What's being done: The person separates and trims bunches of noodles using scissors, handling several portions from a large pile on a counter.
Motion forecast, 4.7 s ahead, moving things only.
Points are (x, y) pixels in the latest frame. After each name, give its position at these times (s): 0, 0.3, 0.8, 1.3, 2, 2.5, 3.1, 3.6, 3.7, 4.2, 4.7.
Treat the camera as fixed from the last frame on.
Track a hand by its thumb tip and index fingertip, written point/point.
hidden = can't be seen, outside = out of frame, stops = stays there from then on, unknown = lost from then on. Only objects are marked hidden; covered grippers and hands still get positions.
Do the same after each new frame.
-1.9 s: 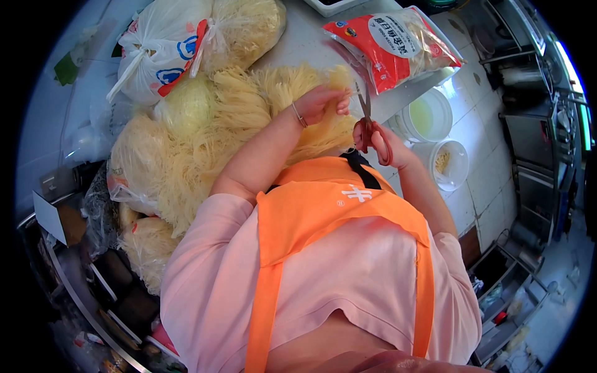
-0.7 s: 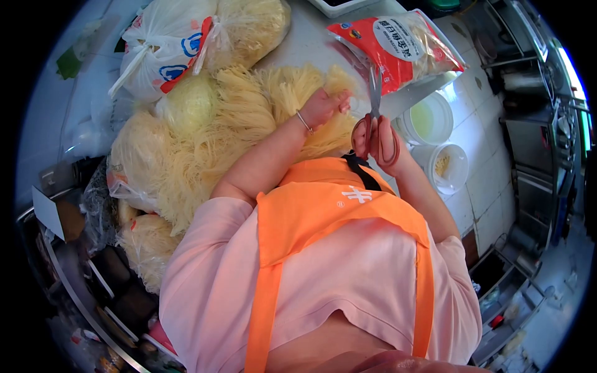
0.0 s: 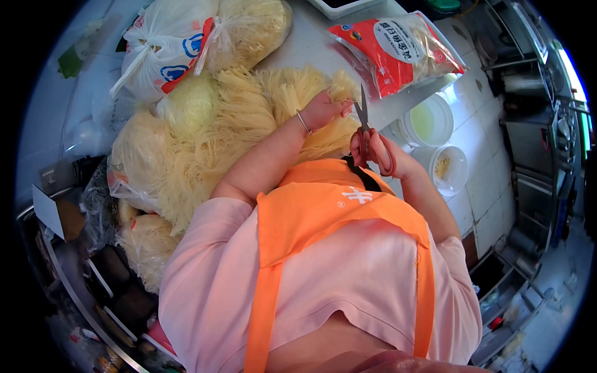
red-handled scissors: (365, 129) (369, 131) (369, 127) (378, 136) (363, 140) (360, 132) (380, 143) (380, 144) (379, 141) (372, 126) (367, 140)
bunch of yellow noodles: (340, 93) (346, 98) (351, 107) (347, 99) (343, 97) (351, 105) (347, 108) (347, 113) (349, 116) (344, 113) (327, 107)
left hand: (350, 99)/(351, 101) (353, 110)/(357, 103) (357, 123)/(358, 116) (352, 110)/(358, 94) (352, 106)/(353, 97) (356, 116)/(363, 100) (344, 105)/(347, 92) (344, 108)/(349, 98) (345, 112)/(351, 104) (341, 113)/(349, 102) (338, 113)/(341, 106)
right hand: (372, 125)/(357, 148) (376, 137)/(366, 150) (371, 135)/(369, 145) (379, 143)/(374, 151) (365, 161)/(362, 154) (360, 149)/(364, 149) (392, 141)/(374, 168) (391, 142)/(375, 168) (390, 141)/(375, 166) (378, 128)/(376, 154) (375, 149)/(366, 164)

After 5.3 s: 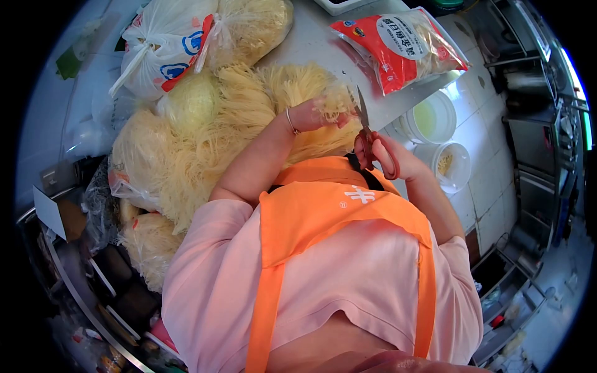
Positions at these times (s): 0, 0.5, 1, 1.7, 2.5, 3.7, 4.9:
red-handled scissors: (367, 130) (368, 125) (378, 134) (373, 119) (412, 115) (400, 123) (368, 112)
bunch of yellow noodles: (335, 104) (329, 96) (327, 93) (333, 101) (322, 133) stops
left hand: (347, 114)/(343, 119) (340, 98)/(346, 98) (337, 92)/(343, 95) (347, 105)/(346, 110) (289, 65)/(272, 44) (348, 93)/(343, 91) (354, 91)/(354, 76)
right hand: (371, 137)/(361, 152) (376, 126)/(368, 152) (387, 134)/(370, 155) (380, 116)/(365, 143) (416, 110)/(398, 128) (400, 122)/(388, 138) (375, 106)/(361, 131)

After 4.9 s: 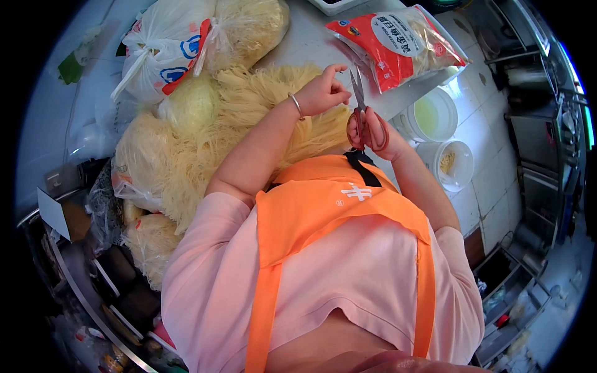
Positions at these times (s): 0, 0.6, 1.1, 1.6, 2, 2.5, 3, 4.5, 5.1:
red-handled scissors: (362, 109) (355, 128) (342, 129) (337, 119) (339, 121) (363, 108) (378, 117) (359, 135) (340, 127)
left hand: (348, 89)/(349, 74) (281, 63)/(284, 64) (272, 67)/(271, 68) (280, 69)/(269, 53) (327, 106)/(323, 99) (319, 103)/(314, 102) (330, 111)/(328, 107) (337, 110)/(334, 108) (336, 115)/(332, 103)
right hand: (369, 103)/(356, 128) (356, 117)/(347, 141) (342, 112)/(339, 141) (338, 110)/(331, 133) (340, 116)/(336, 137) (360, 105)/(353, 123) (380, 114)/(368, 132) (362, 130)/(356, 151) (345, 118)/(332, 140)

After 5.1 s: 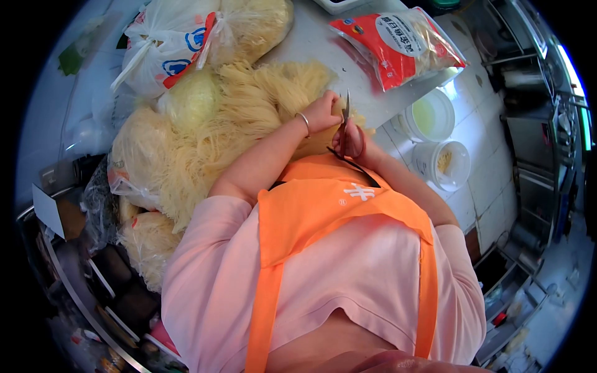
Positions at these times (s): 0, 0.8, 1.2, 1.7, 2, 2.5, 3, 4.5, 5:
red-handled scissors: (345, 123) (343, 124) (346, 122) (364, 100) (357, 105) (354, 104) (369, 102) (407, 130) (381, 156)
bunch of yellow noodles: (331, 121) (331, 119) (330, 118) (333, 114) (330, 117) (321, 134) (326, 131) (344, 126) (338, 111)
left hand: (341, 112)/(336, 100) (344, 109)/(345, 102) (341, 109)/(343, 105) (344, 114)/(341, 111) (338, 108)/(335, 105) (307, 97)/(301, 81) (324, 107)/(318, 107) (337, 132)/(339, 117) (332, 127)/(343, 107)
right hand: (350, 114)/(337, 136) (344, 121)/(340, 142) (346, 122)/(347, 143) (353, 103)/(345, 104) (345, 112)/(343, 112) (342, 110)/(342, 112) (355, 106)/(350, 108) (397, 131)/(391, 135) (390, 156)/(372, 168)

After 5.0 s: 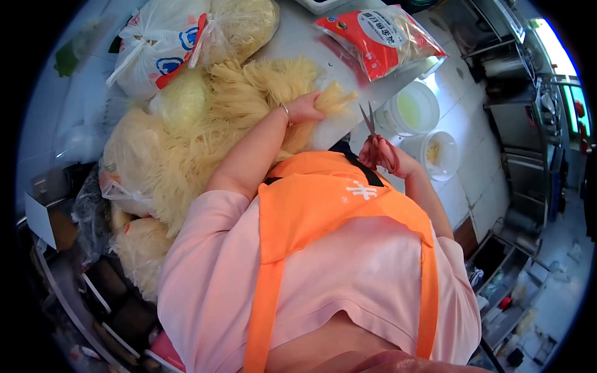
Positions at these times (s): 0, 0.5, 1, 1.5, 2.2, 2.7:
red-handled scissors: (374, 136) (358, 109) (360, 106) (370, 129) (369, 116) (356, 122)
right hand: (382, 134)/(366, 150) (364, 105)/(349, 126) (362, 103)/(354, 121) (377, 125)/(363, 148) (379, 108)/(363, 127) (367, 110)/(350, 140)

